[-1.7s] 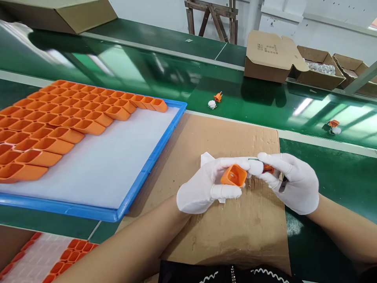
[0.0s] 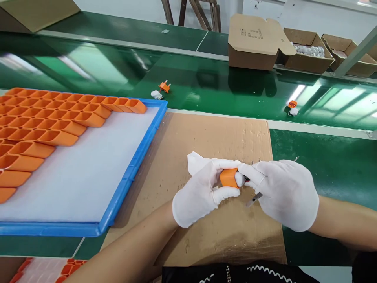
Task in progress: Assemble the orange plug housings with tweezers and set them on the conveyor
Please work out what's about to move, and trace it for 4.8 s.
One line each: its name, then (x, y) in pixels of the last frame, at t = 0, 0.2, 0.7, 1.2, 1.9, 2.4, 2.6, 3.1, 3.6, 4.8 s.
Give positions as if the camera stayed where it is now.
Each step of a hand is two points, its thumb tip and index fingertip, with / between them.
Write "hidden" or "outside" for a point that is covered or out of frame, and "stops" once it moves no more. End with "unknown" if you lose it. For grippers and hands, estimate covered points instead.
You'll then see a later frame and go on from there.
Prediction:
orange plug housing: (229, 178) (231, 175) (223, 172) (225, 174) (233, 173) (234, 167) (226, 173) (218, 171) (221, 173) (222, 173)
orange plug cap with wired circuit board: (241, 179) (239, 176) (237, 173) (234, 173) (248, 181) (248, 173) (234, 176) (232, 175) (232, 180) (232, 180)
metal tweezers: (257, 197) (251, 197) (262, 190) (251, 206) (262, 165) (266, 166) (253, 179) (282, 152) (250, 172) (242, 172)
left hand: (245, 193)/(241, 176) (249, 189)/(241, 175) (241, 189)/(233, 163) (239, 191)/(235, 165) (249, 183)/(240, 156) (238, 173)/(236, 155) (230, 175)/(237, 159) (228, 174)/(228, 170) (235, 184)/(236, 176) (233, 184)/(239, 179)
right hand: (260, 177)/(247, 179) (258, 180)/(246, 179) (244, 175)/(236, 169) (255, 182)/(240, 176) (237, 180)/(239, 177) (241, 173)/(235, 172) (241, 172)/(231, 176) (266, 152)/(262, 157) (241, 175)/(240, 171) (246, 178)/(243, 171)

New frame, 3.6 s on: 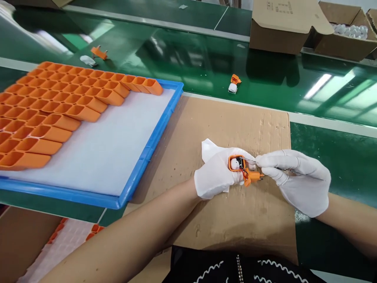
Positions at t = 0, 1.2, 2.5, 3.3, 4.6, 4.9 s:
orange plug housing: (236, 164) (237, 164) (237, 168) (236, 154) (237, 159) (237, 159)
orange plug cap with wired circuit board: (247, 173) (247, 173) (251, 173) (248, 146) (250, 151) (251, 155)
metal tweezers: (274, 167) (265, 166) (302, 182) hidden (264, 159) (262, 165)
left hand: (250, 177)/(252, 169) (248, 177)/(254, 172) (246, 166)/(250, 159) (250, 165)/(244, 146) (247, 165)/(245, 152) (248, 167)/(246, 152)
right hand: (261, 169)/(263, 165) (269, 173)/(267, 165) (278, 173)/(261, 157) unknown

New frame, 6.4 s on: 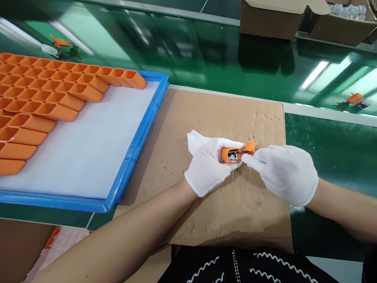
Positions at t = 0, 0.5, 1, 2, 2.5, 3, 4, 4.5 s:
orange plug housing: (230, 156) (229, 152) (233, 156) (233, 155) (209, 143) (232, 164) hidden hidden
orange plug cap with wired circuit board: (245, 150) (240, 140) (248, 145) (250, 148) (221, 141) (216, 191) hidden hidden
metal tweezers: (256, 158) (262, 154) (258, 157) (259, 158) (286, 127) (252, 145) hidden hidden
left hand: (244, 165)/(241, 148) (242, 159)/(235, 141) (240, 159)/(239, 144) (248, 166)/(243, 148) (224, 117)/(235, 150) (248, 142)/(252, 183) (198, 113)/(222, 138) (208, 121)/(225, 137)
right hand: (258, 160)/(250, 162) (261, 149)/(266, 163) (268, 160)/(258, 165) (261, 157)/(253, 163) (282, 126)/(280, 130) (233, 159)/(239, 158) unknown

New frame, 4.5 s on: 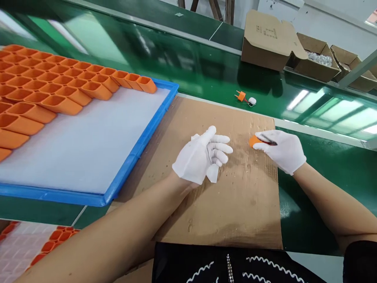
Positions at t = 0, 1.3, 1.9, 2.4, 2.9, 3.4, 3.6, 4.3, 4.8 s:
orange plug housing: hidden (314, 139) (286, 103) (271, 99) (255, 94) stops
orange plug cap with wired circuit board: hidden (279, 145) hidden hidden (258, 99) stops
metal tweezers: hidden (276, 129) (280, 105) (242, 93) (245, 88) (248, 80) (273, 144) (244, 154) (269, 129)
orange plug housing: hidden hidden hidden hidden (102, 82) (183, 125) (227, 160) (221, 158) (218, 154)
orange plug cap with wired circuit board: (246, 98) (246, 98) (246, 98) (246, 98) (231, 89) (194, 65) hidden (230, 134) (235, 125)
left hand: (213, 126)/(227, 141) (245, 161)/(246, 151) unknown

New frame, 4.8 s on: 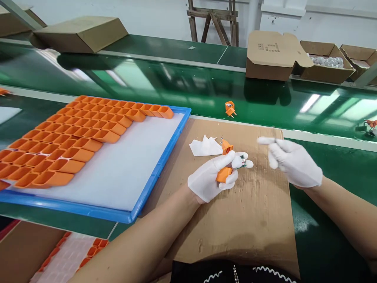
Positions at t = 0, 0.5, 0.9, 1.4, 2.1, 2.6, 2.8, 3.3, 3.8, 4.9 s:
metal tweezers: (275, 144) (246, 163) (245, 180) (272, 146) (268, 167) (270, 173) (272, 172) (271, 181) (279, 173) (265, 192)
orange plug housing: (224, 175) (223, 170) (229, 176) (224, 179) (225, 188) (227, 187) (227, 187) (229, 190) (230, 183) (232, 184)
orange plug cap with wired circuit board: (233, 155) (227, 149) (235, 156) (239, 160) (246, 168) (254, 171) (252, 178) (253, 178) (252, 169) (252, 171)
left hand: (240, 153)/(233, 169) (234, 147)/(233, 162) (243, 155)/(240, 174) (242, 154)/(233, 176) (251, 194)/(235, 184) (252, 181)/(246, 182) (252, 177)/(248, 183) (256, 183)/(246, 190) (250, 176)/(245, 176) (252, 170)/(247, 174)
right hand: (265, 142)/(256, 142) (244, 173)/(237, 156) (242, 182)/(246, 181) (270, 161)/(267, 155) (251, 173)/(242, 159) (251, 175)/(247, 170) (250, 178)/(247, 160) (247, 195)/(237, 168) (247, 187)/(244, 156) (246, 181)/(238, 155)

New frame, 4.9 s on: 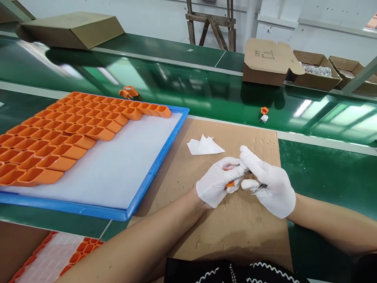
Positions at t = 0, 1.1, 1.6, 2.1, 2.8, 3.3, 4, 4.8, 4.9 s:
metal tweezers: (260, 187) (279, 158) (283, 154) (279, 174) (278, 182) (288, 184) (292, 190) (284, 194) (283, 195)
orange plug housing: (229, 180) (228, 178) (231, 153) (236, 161) (241, 169) (245, 170) (246, 178) (247, 181) (247, 181)
orange plug cap with wired circuit board: (247, 172) (256, 169) (260, 161) (265, 172) (261, 177) (266, 176) (265, 177) (261, 179) (261, 180)
left hand: (248, 166)/(243, 172) (241, 156)/(246, 169) (236, 156)/(237, 148) (244, 170)/(235, 151) (244, 180)/(248, 152) (246, 178)/(252, 164) (251, 186)/(254, 168) (254, 188)/(258, 172) (254, 188)/(257, 172)
right hand: (242, 178)/(234, 153) (247, 180)/(245, 166) (251, 163)/(259, 166) (261, 176)/(257, 170) (256, 184)/(256, 165) (261, 180)/(261, 166) (262, 172)/(262, 184) (261, 172)/(263, 187) (259, 173)/(262, 187)

